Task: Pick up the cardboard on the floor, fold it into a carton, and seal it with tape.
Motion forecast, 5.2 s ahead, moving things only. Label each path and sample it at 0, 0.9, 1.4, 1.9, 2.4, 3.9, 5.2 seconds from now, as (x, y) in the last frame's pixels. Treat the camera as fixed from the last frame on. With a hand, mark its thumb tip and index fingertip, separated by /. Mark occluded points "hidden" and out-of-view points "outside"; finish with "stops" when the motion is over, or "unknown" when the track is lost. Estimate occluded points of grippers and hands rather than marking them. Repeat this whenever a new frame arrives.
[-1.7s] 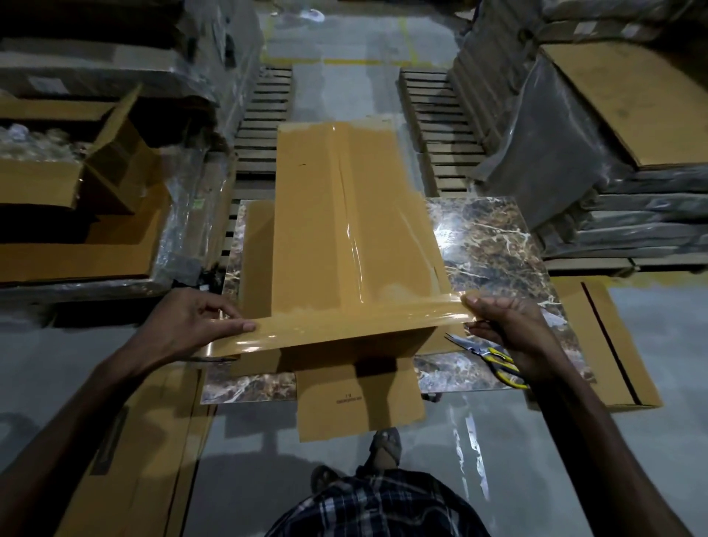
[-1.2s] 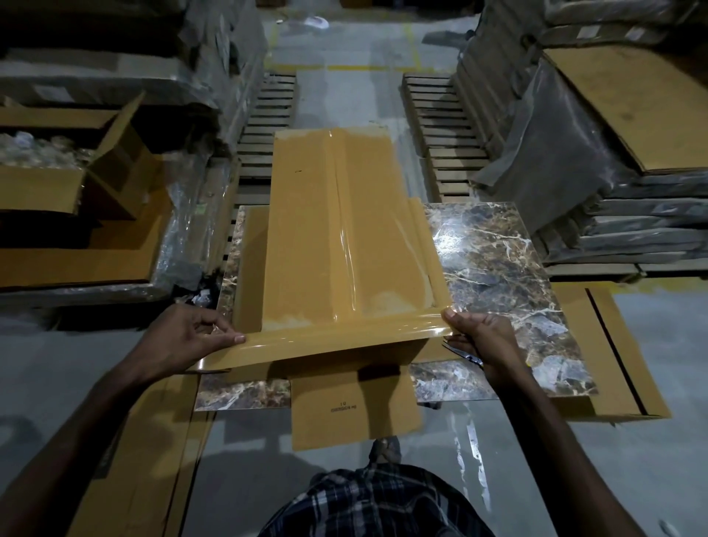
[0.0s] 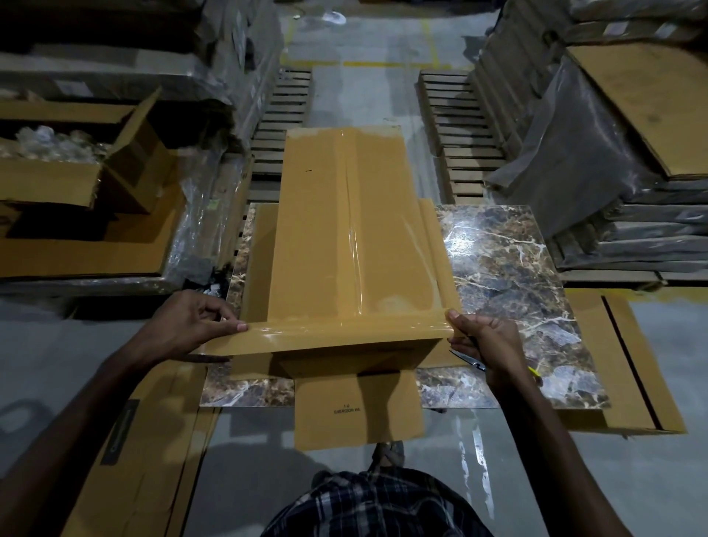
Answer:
brown cardboard carton: (352, 255) (352, 255) (352, 255) (352, 255) (385, 245) (367, 243) (381, 248)
roll of brown packing tape: (206, 347) (222, 350) (226, 350) (236, 351) (303, 360) (299, 362) (298, 367)
yellow-handled scissors: (478, 363) (478, 363) (478, 363) (478, 363) (478, 363) (478, 363) (496, 360)
left hand: (244, 330)/(239, 330) (260, 330)/(251, 331) (258, 333)/(252, 333) (267, 331)/(260, 333) (327, 330)/(321, 335) (325, 338)/(326, 328) (319, 341)/(315, 348)
right hand: (450, 314)/(449, 321) (448, 321)/(450, 327) (472, 328)/(472, 314) (455, 317)/(435, 323) (520, 288)/(494, 297) (336, 326)/(349, 331) (487, 382)/(507, 403)

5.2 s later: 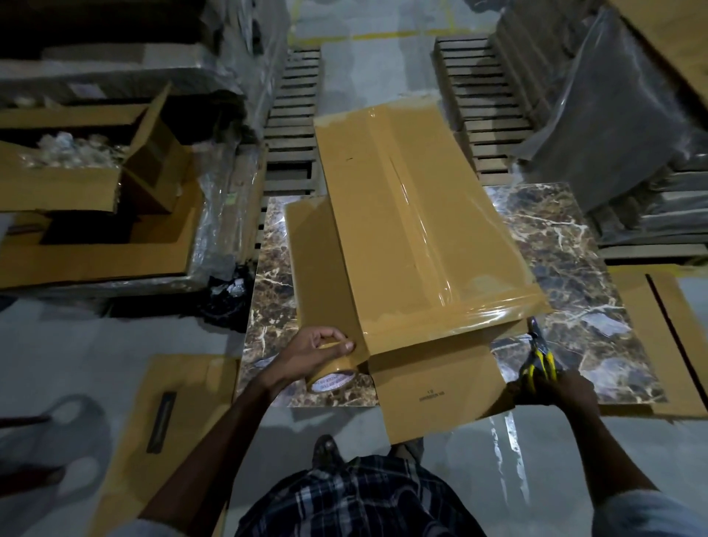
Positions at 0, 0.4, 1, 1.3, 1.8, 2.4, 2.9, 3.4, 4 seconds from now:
roll of brown packing tape: (331, 373) (328, 373) (323, 372) (322, 372) (320, 373) (314, 372) (280, 392) (282, 402) (316, 412)
yellow-handled scissors: (539, 357) (494, 378) (383, 431) (368, 415) (364, 395) (367, 394) (368, 412) (523, 399) (547, 357)
left hand: (352, 345)/(347, 352) (351, 344)/(348, 351) (347, 344)/(344, 350) (350, 343)/(346, 351) (345, 343)/(339, 350) (339, 344)/(337, 349) (315, 369)/(304, 376) (313, 368)/(310, 375) (341, 364)/(335, 376)

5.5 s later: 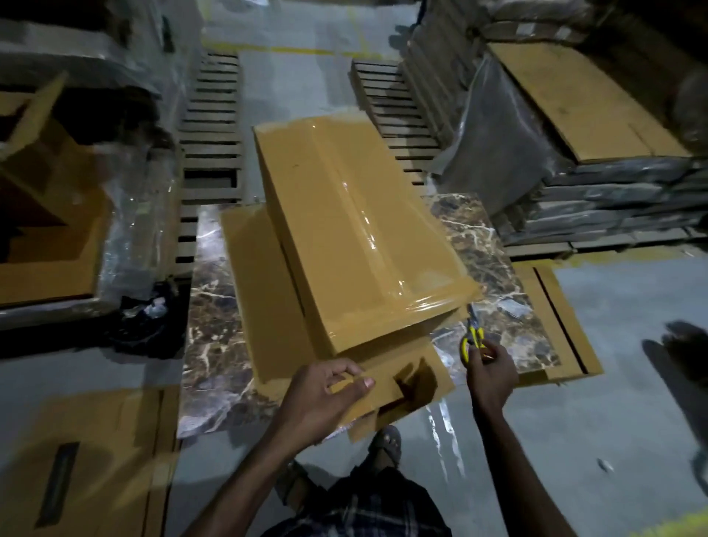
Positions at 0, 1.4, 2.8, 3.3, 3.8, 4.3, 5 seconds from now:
brown cardboard carton: (348, 241) (348, 241) (348, 241) (348, 241) (366, 244) (372, 246) (380, 241)
roll of brown packing tape: (348, 407) (490, 334) (508, 314) (518, 316) stops
yellow-handled scissors: (473, 335) (523, 331) (532, 328) (541, 343) stops
left hand: (370, 378)/(364, 383) (508, 312)/(496, 324) (511, 299)/(498, 303) (450, 342)/(448, 335) (370, 339)/(343, 313) (337, 349)/(326, 324) (331, 354)/(330, 339)
right hand: (475, 343)/(475, 346) (530, 347)/(535, 348) (535, 342)/(540, 338) (486, 301)/(484, 290) (462, 302)/(452, 284) (493, 304)/(477, 280) (477, 294)/(468, 285)

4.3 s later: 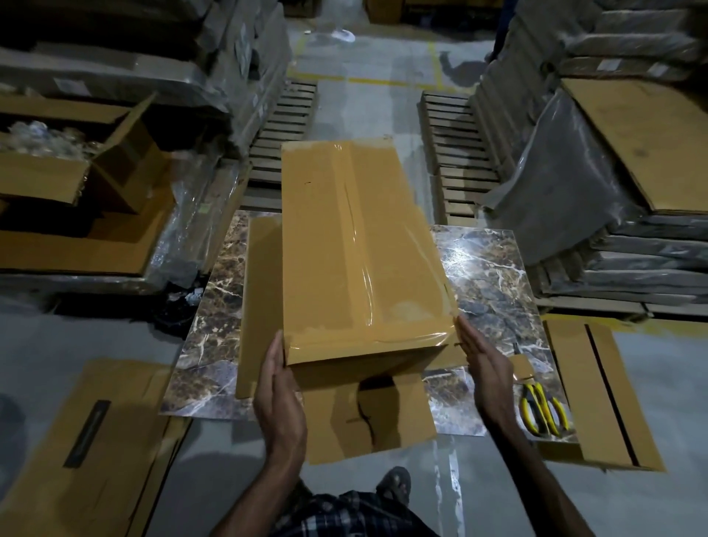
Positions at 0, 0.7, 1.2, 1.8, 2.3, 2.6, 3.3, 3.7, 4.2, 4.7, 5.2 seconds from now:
brown cardboard carton: (358, 266) (359, 261) (359, 261) (359, 261) (359, 261) (359, 261) (354, 261) (345, 261) (275, 274) (267, 292) (270, 293)
left hand: (283, 359)/(281, 333) (285, 363)/(289, 349) (294, 359)/(285, 343) (392, 343)/(386, 330) (332, 346)/(331, 344) (295, 350)/(293, 342) (315, 249)/(295, 252) (299, 243)/(284, 238) (286, 309)/(244, 323) (290, 330)/(286, 336) (185, 220)/(171, 214)
right hand: (470, 348)/(458, 319) (458, 334)/(449, 322) (461, 345)/(458, 332) (408, 336)/(416, 327) (435, 336)/(444, 331) (440, 337)/(445, 329) (395, 243)/(418, 245) (379, 241)/(406, 239) (300, 201)/(324, 194) (280, 245)/(296, 219) (246, 331)/(309, 331)

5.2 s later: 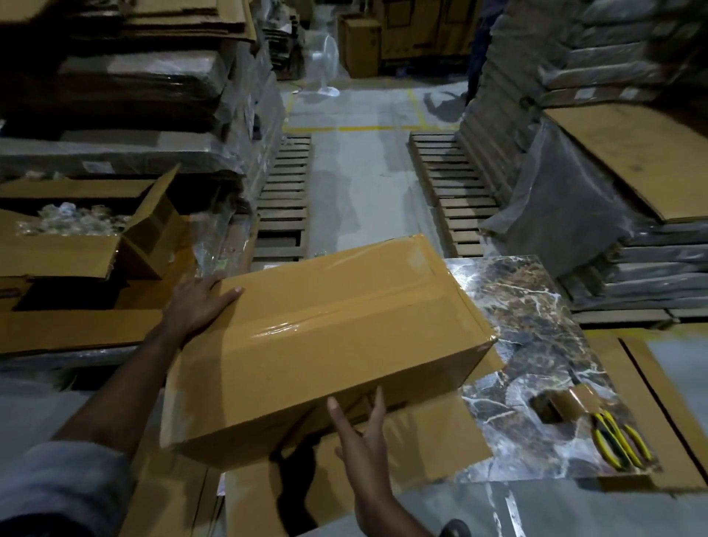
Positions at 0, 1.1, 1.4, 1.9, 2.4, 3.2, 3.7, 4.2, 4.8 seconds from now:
brown cardboard carton: (326, 349) (391, 314) stops
roll of brown packing tape: (574, 402) (574, 402) (574, 402) (601, 399) (578, 412) (534, 451) (403, 533) (393, 512) (421, 499)
yellow-handled scissors: (617, 436) (617, 436) (617, 436) (614, 412) (613, 415) (589, 392) (563, 397) (533, 429) (569, 463)
left hand: (240, 287)/(219, 281) (352, 363)/(322, 370) (365, 359)/(330, 329) (623, 387)/(593, 368) (604, 394)/(575, 381) (561, 390)/(560, 409) (434, 460)/(430, 483) (436, 448)/(427, 459) (484, 452)/(461, 454)
right hand: (330, 397)/(382, 387) (431, 320)/(460, 284) (481, 313)/(498, 298) (606, 424)/(632, 417) (597, 428)/(616, 421) (586, 415)/(596, 400) (540, 402)/(595, 436) (525, 424)/(534, 443) (491, 432)/(483, 417)

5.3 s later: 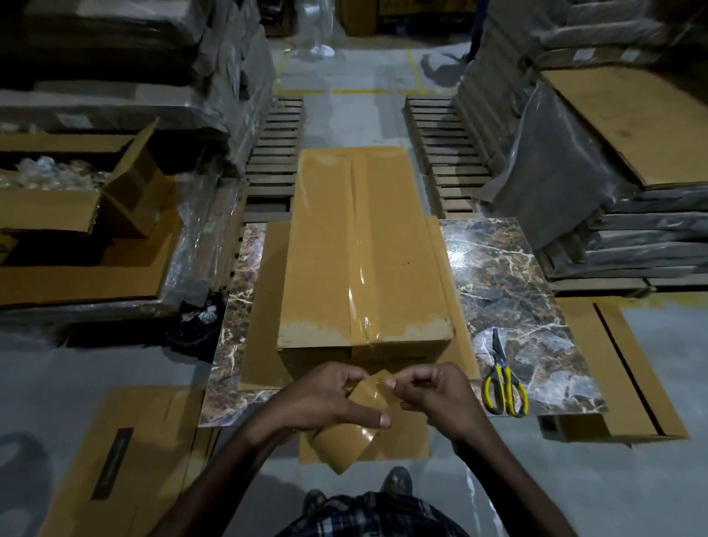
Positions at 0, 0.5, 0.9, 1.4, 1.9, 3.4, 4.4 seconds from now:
brown cardboard carton: (362, 260) (362, 260) (362, 260) (362, 260) (362, 260) (373, 266) (389, 254)
roll of brown packing tape: (344, 438) (315, 381) (231, 365) (209, 363) (215, 361) (275, 374) (323, 372)
left hand: (391, 424)/(386, 398) (353, 385)/(342, 352) (275, 356)/(277, 337) (247, 344)/(250, 340) (250, 342)/(252, 340) (303, 354)/(302, 354) (349, 344)/(348, 344)
right hand: (386, 383)/(386, 387) (406, 350)/(405, 355) (484, 338)/(481, 340) (467, 331)/(465, 339) (460, 334)/(459, 341) (492, 327)/(486, 324) (363, 339)/(373, 336)

